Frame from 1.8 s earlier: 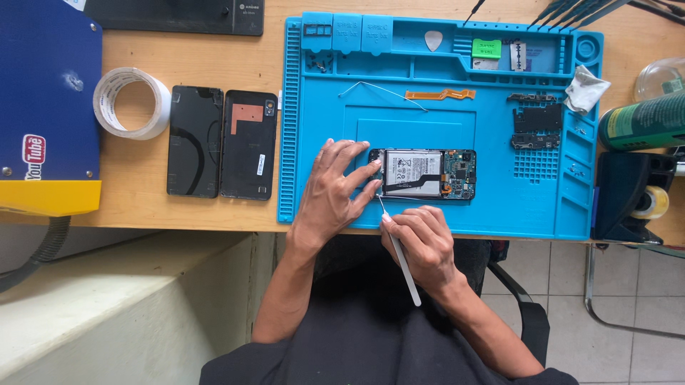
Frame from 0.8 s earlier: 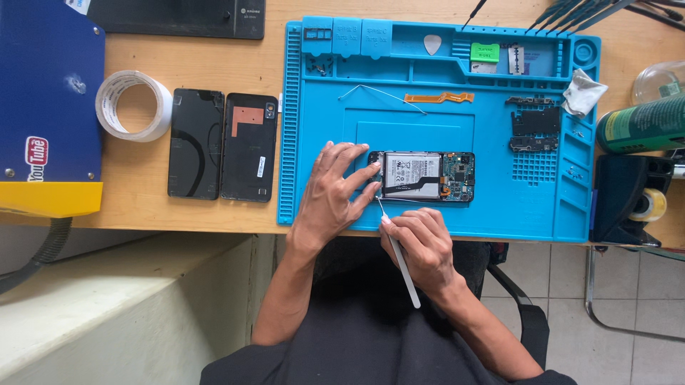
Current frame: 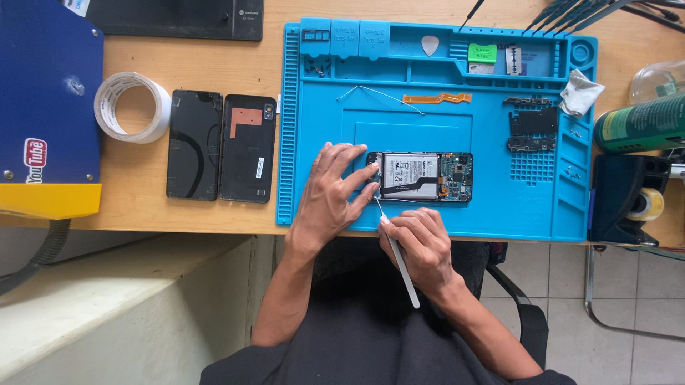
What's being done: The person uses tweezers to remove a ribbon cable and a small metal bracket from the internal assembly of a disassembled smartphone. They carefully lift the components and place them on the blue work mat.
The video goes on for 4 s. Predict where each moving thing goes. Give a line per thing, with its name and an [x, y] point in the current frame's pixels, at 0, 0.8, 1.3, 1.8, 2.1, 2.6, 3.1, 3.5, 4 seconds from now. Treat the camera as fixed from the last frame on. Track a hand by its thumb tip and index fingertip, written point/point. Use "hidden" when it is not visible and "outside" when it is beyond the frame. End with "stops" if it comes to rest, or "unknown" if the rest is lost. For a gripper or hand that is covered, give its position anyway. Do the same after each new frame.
silver metal tweezers: [398, 256] [398, 256] [398, 255] [399, 255] [399, 256] [399, 255] [400, 255] [402, 255] [471, 237]
right hand: [379, 221]/[385, 230] [378, 221]/[385, 230] [378, 221]/[385, 230] [379, 221]/[384, 230] [380, 221]/[384, 229] [380, 221]/[384, 229] [381, 220]/[385, 230] [382, 221]/[386, 230] [435, 193]/[442, 194]

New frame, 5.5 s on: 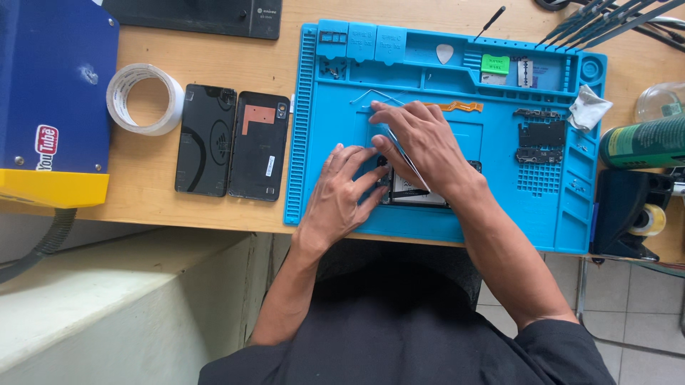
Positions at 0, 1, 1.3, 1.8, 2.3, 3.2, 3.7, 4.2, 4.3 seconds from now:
silver metal tweezers: [407, 158] [425, 254] [421, 253] [419, 253] [419, 256] [417, 256] [417, 254] [422, 252] [423, 252]
left hand: [387, 187]/[389, 173] [374, 178]/[388, 165] [357, 179]/[380, 163] [362, 185]/[383, 175] [363, 186]/[384, 176] [365, 185]/[386, 175] [374, 201]/[387, 176] [383, 193]/[386, 174] [380, 187]/[384, 175]
right hand: [373, 139]/[370, 123] [397, 232]/[400, 218] [395, 231]/[397, 219] [395, 230]/[396, 219] [396, 232]/[396, 220] [393, 226]/[396, 221] [392, 226]/[396, 220] [397, 224]/[402, 218] [399, 224]/[403, 218]

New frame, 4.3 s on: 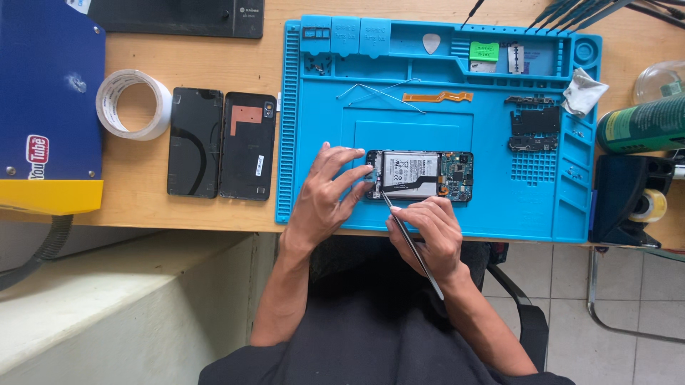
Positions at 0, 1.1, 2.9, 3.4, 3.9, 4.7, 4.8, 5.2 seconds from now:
silver metal tweezers: [413, 246] [421, 247] [500, 237] [499, 236] [501, 240] [489, 252] [487, 251] [478, 246]
small bracket-like circuit board: [374, 176] [325, 106] [318, 103] stops
left hand: [368, 182]/[373, 170] [321, 114]/[328, 116] unknown
right hand: [388, 219]/[392, 213] [398, 217]/[404, 215] [483, 205]/[493, 199] [482, 205]/[492, 198] [479, 211]/[491, 204] [465, 222]/[470, 216] [461, 221]/[465, 214] [450, 217]/[455, 210]

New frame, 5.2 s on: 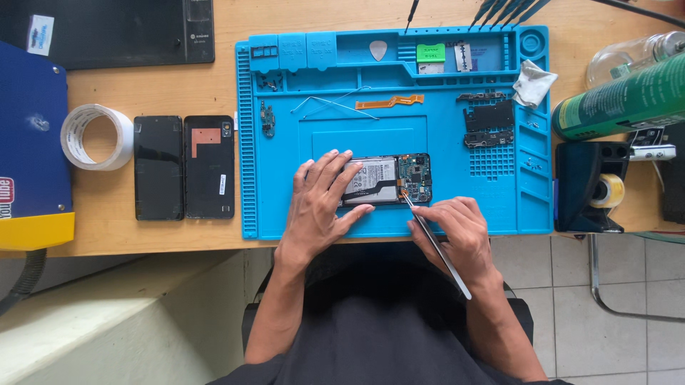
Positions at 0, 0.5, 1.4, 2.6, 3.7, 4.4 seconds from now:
left hand: [372, 207]/[363, 165] [376, 208]/[387, 182] [372, 207]/[389, 186] [394, 207]/[410, 179] [395, 208]/[404, 174] [396, 206]/[404, 174]

